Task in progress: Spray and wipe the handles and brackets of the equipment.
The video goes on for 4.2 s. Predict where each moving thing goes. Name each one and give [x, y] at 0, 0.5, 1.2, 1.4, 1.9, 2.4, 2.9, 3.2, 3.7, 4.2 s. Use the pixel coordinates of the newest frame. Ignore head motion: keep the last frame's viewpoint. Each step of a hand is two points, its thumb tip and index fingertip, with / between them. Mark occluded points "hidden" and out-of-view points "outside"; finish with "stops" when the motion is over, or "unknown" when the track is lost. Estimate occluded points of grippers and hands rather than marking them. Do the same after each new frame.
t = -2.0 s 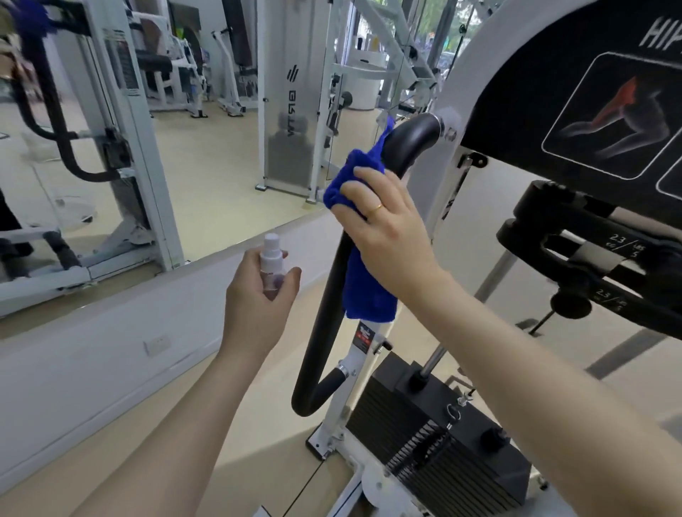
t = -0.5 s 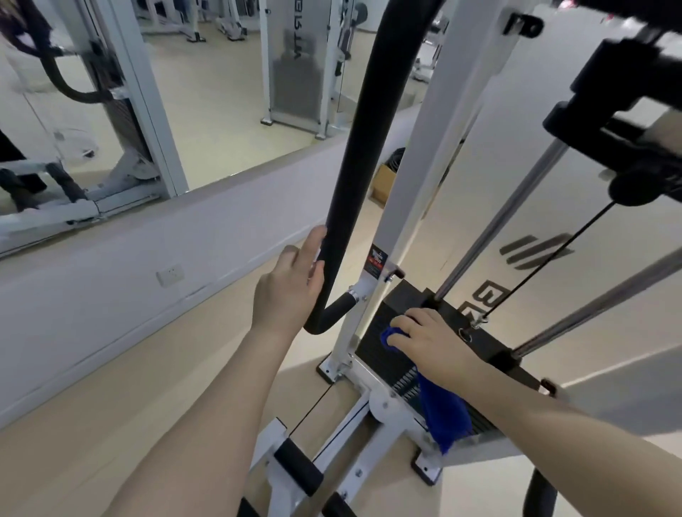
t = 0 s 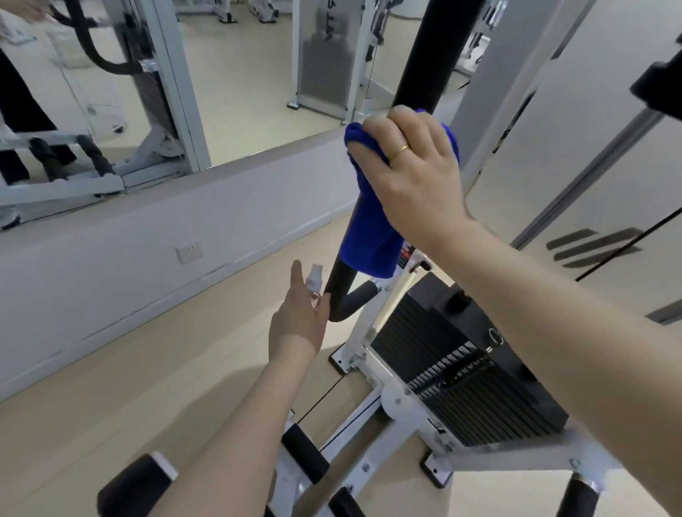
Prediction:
small clear spray bottle: [313, 292] [314, 292] [287, 303] [274, 311] [328, 321] [342, 316] [317, 312] [316, 301] stops
blue towel: [382, 208] [377, 230] [347, 272] [345, 294] [359, 369] [380, 342] [395, 277] [328, 334] [338, 337] [354, 320]
left hand: [319, 291]/[292, 258] [336, 289]/[321, 281] [300, 302]/[298, 286] [286, 307]/[285, 290] [331, 337]/[342, 285] [339, 323]/[345, 288] [332, 309]/[315, 284] [336, 299]/[327, 286] stops
right hand: [382, 152]/[365, 146] [367, 179]/[360, 191] [335, 297]/[327, 284] [348, 284]/[335, 278] [371, 356]/[356, 327] [393, 322]/[381, 297] [396, 302]/[392, 277] [341, 315]/[327, 298] [342, 312]/[326, 300] [350, 304]/[334, 287]

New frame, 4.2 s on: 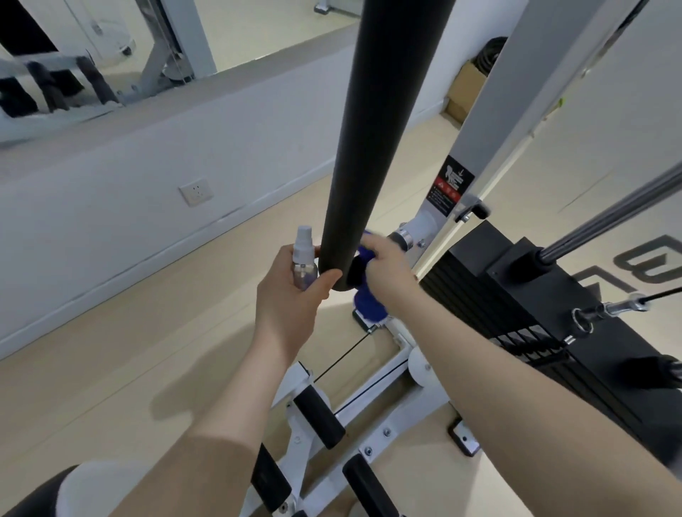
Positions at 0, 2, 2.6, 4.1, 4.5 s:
small clear spray bottle: [305, 270] [268, 314] [288, 292] [311, 297] [314, 299]
blue towel: [369, 290] [322, 286] [386, 246] [368, 259] [395, 246]
left hand: [335, 266]/[324, 251] [288, 302]/[288, 297] [313, 276]/[314, 261] [335, 288]/[335, 276] [337, 291]/[338, 281]
right hand: [365, 267]/[342, 242] [332, 274]/[336, 269] [393, 241]/[403, 205] [373, 279]/[358, 239] [422, 248]/[416, 201]

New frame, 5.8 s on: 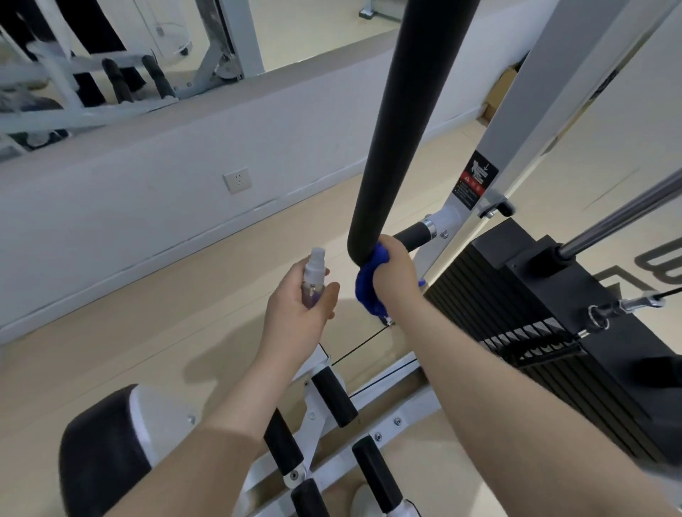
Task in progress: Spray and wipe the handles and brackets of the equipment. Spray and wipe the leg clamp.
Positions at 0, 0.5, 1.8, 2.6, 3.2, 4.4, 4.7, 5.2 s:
small clear spray bottle: [312, 288] [266, 362] outside outside outside outside outside outside
blue towel: [372, 282] [402, 349] [184, 473] [114, 421] [155, 392] outside [195, 477] [231, 428]
black oval leg pad: [112, 453] [112, 453] [112, 453] [159, 501] [165, 513] outside [74, 507] [93, 497]
left hand: [335, 280]/[330, 257] [295, 358]/[291, 347] outside outside/[79, 511] outside/[67, 505] outside outside outside
right hand: [370, 258]/[363, 245] [399, 324]/[394, 320] [191, 447]/[152, 423] [101, 404]/[90, 413] [173, 382]/[157, 399] outside/[244, 487] [211, 490]/[208, 484] [243, 439]/[233, 425]

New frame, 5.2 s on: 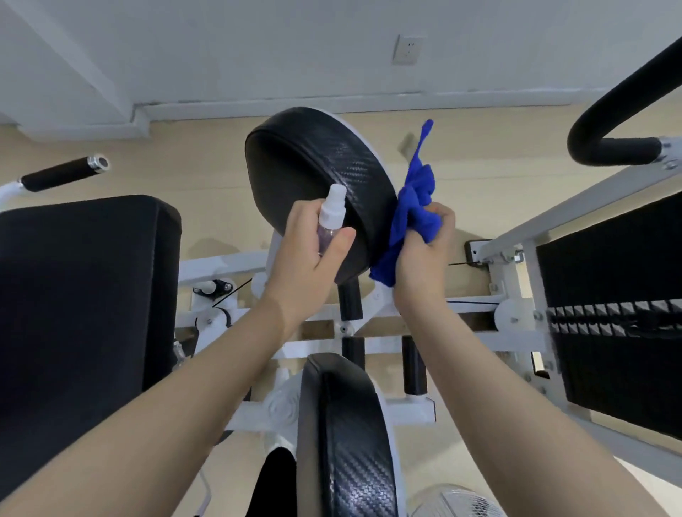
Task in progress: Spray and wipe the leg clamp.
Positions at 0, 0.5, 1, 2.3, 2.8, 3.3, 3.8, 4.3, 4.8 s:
small clear spray bottle: [328, 232] [299, 408] outside outside outside outside outside outside outside
blue towel: [410, 213] [414, 312] [450, 484] outside [430, 425] [427, 417] outside outside [382, 488]
black oval leg pad: [320, 190] [325, 255] stops
black oval leg pad: [346, 439] [346, 439] [346, 439] [345, 455] [348, 437] [359, 420] [350, 419] [344, 343] [344, 317]
left hand: [351, 225]/[344, 214] [356, 340]/[389, 279] outside [341, 492]/[318, 466] [345, 490]/[340, 464] [336, 470]/[328, 438] outside/[334, 475] outside/[374, 479] [306, 508]/[348, 466]
right hand: [411, 230]/[419, 209] [413, 301]/[423, 281] [458, 469]/[471, 422] outside [413, 390]/[400, 401] [415, 404]/[411, 430] outside/[364, 507] outside [400, 447]/[388, 445]

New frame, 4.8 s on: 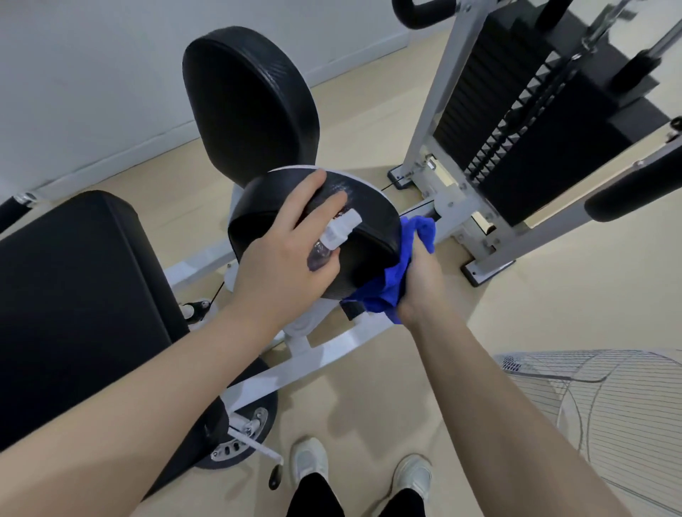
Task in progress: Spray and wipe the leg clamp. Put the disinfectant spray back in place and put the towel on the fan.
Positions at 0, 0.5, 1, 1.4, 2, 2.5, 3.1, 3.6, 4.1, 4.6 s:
small clear spray bottle: [326, 247] [349, 254] [286, 233] [311, 257] [271, 450] outside outside outside stops
blue towel: [394, 273] [397, 310] [370, 212] [366, 221] [324, 444] outside outside outside outside outside
black oval leg pad: [315, 232] [339, 245] [345, 255] [368, 281] [350, 248] stops
left hand: [334, 251]/[344, 200] [347, 259]/[368, 210] [336, 227]/[282, 175] [336, 242]/[328, 232] [283, 440]/[289, 444] outside outside outside outside outside
right hand: [388, 229]/[383, 245] [406, 267]/[409, 281] [357, 165]/[343, 158] [347, 177]/[336, 176] [246, 411]/[229, 398] outside outside outside outside outside

